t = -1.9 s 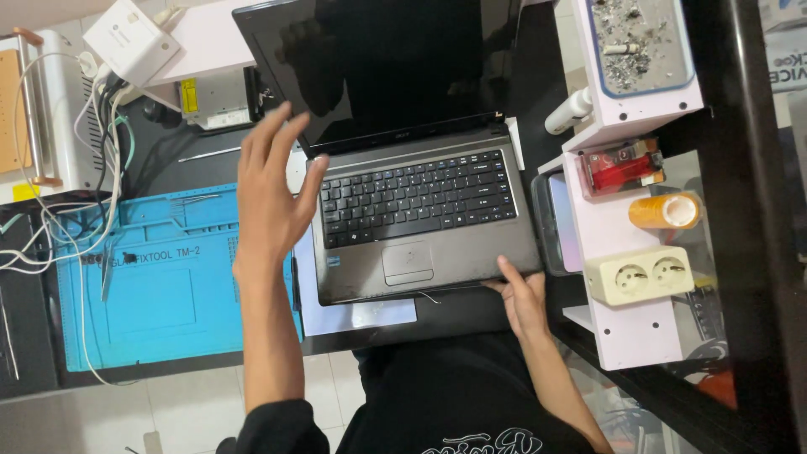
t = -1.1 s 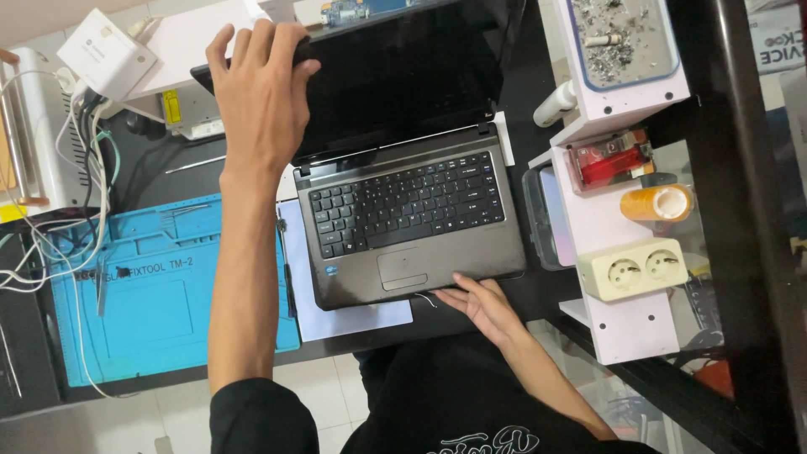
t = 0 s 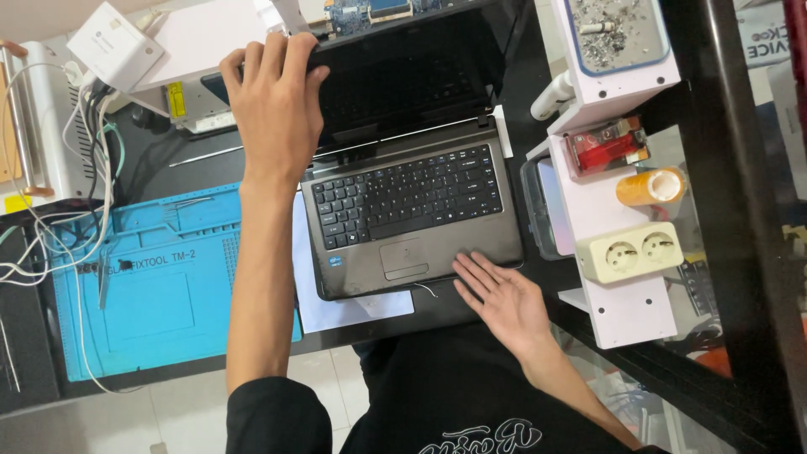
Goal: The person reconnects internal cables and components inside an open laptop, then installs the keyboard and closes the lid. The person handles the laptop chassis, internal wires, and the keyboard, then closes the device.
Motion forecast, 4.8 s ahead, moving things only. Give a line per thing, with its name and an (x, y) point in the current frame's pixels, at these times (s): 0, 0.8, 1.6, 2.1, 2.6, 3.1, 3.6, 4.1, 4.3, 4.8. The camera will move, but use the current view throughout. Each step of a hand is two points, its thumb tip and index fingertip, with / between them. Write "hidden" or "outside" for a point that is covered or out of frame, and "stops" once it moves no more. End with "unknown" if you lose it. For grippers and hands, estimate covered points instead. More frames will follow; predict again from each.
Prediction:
left hand: (316, 72)/(310, 52) (316, 77)/(310, 59) (315, 78)/(307, 61) (316, 81)/(309, 63) (316, 83)/(308, 65) (315, 85)/(309, 65) (315, 85)/(309, 66) (315, 90)/(310, 72) (307, 95)/(313, 75) (304, 123)/(323, 98)
right hand: (498, 270)/(468, 254) (490, 226)/(518, 209) (502, 225)/(490, 225) (528, 203)/(515, 204) (536, 187)/(519, 189) (528, 199)/(504, 201) (495, 266)/(489, 261) (490, 251)/(483, 238) (488, 245)/(484, 232) (483, 253)/(476, 244)

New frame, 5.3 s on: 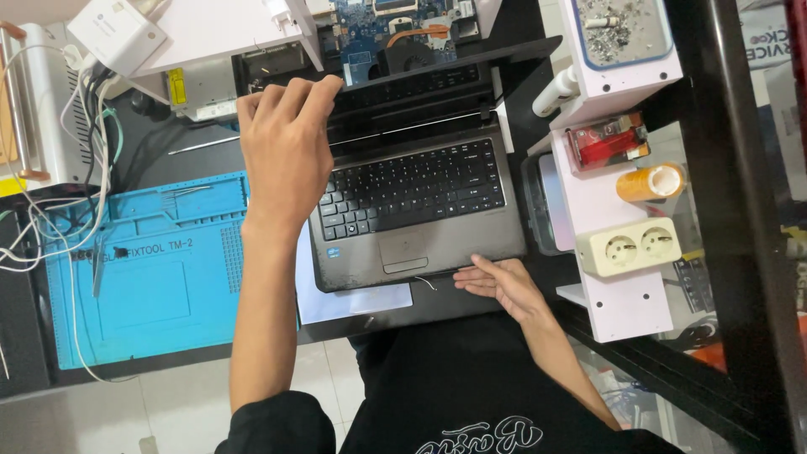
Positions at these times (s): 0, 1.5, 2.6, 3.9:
black Acer laptop: (406, 160) (404, 191) (419, 204) (417, 204)
left hand: (316, 111)/(335, 83) (333, 174)/(350, 147) (384, 290)/(394, 269) (331, 261)/(321, 257)
right hand: (477, 256)/(464, 272) (473, 252)/(457, 267) (474, 263)/(463, 265) (453, 284)/(458, 304)

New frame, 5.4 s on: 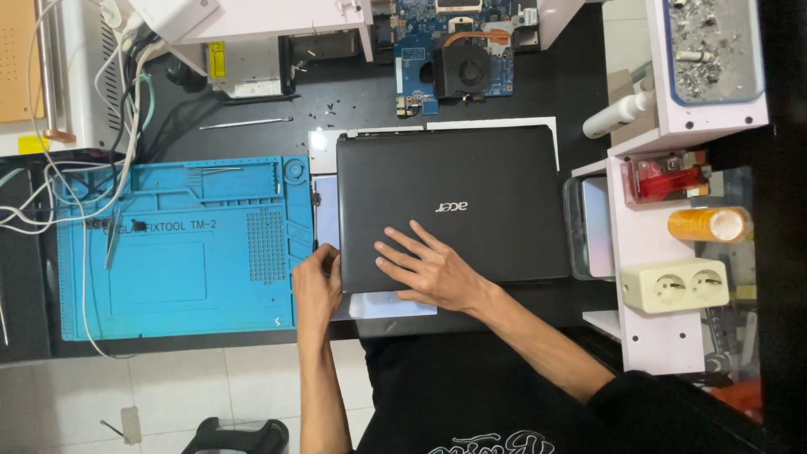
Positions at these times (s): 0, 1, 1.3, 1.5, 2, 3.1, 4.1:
left hand: (335, 256)/(336, 258) (322, 224)/(331, 234) (339, 244)/(334, 229) (350, 253)/(338, 235) (348, 255)/(339, 246) (414, 292)/(380, 233) (421, 270)/(403, 231)
right hand: (399, 299)/(379, 265) (401, 294)/(381, 262) (397, 292)/(377, 258) (399, 288)/(379, 256) (404, 292)/(393, 261) (537, 247)/(567, 217) (579, 262)/(561, 237)

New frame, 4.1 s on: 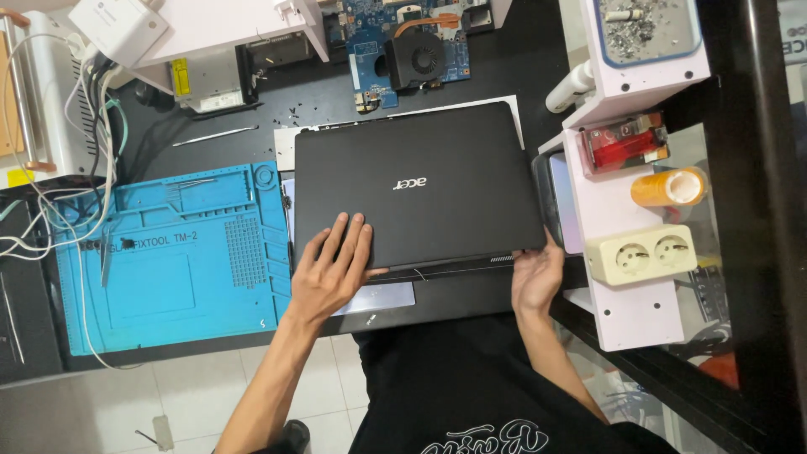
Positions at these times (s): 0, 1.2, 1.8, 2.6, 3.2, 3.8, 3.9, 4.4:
black Acer laptop: (416, 192) (406, 137) (405, 144) (401, 144) (401, 142) (402, 142) (402, 145) (408, 139)
left hand: (387, 263)/(364, 226) (316, 22)/(302, 5) (324, 70)/(300, 59) (326, 69)/(301, 54) (327, 69)/(303, 54) (330, 71)/(302, 62) (335, 71)/(306, 59) (336, 67)/(309, 55)
right hand: (552, 241)/(533, 218) (443, 266)/(418, 228) (446, 261)/(419, 231) (433, 261)/(414, 233) (440, 244)/(408, 227) (432, 255)/(395, 221) (428, 262)/(387, 217) (349, 250)/(343, 192)

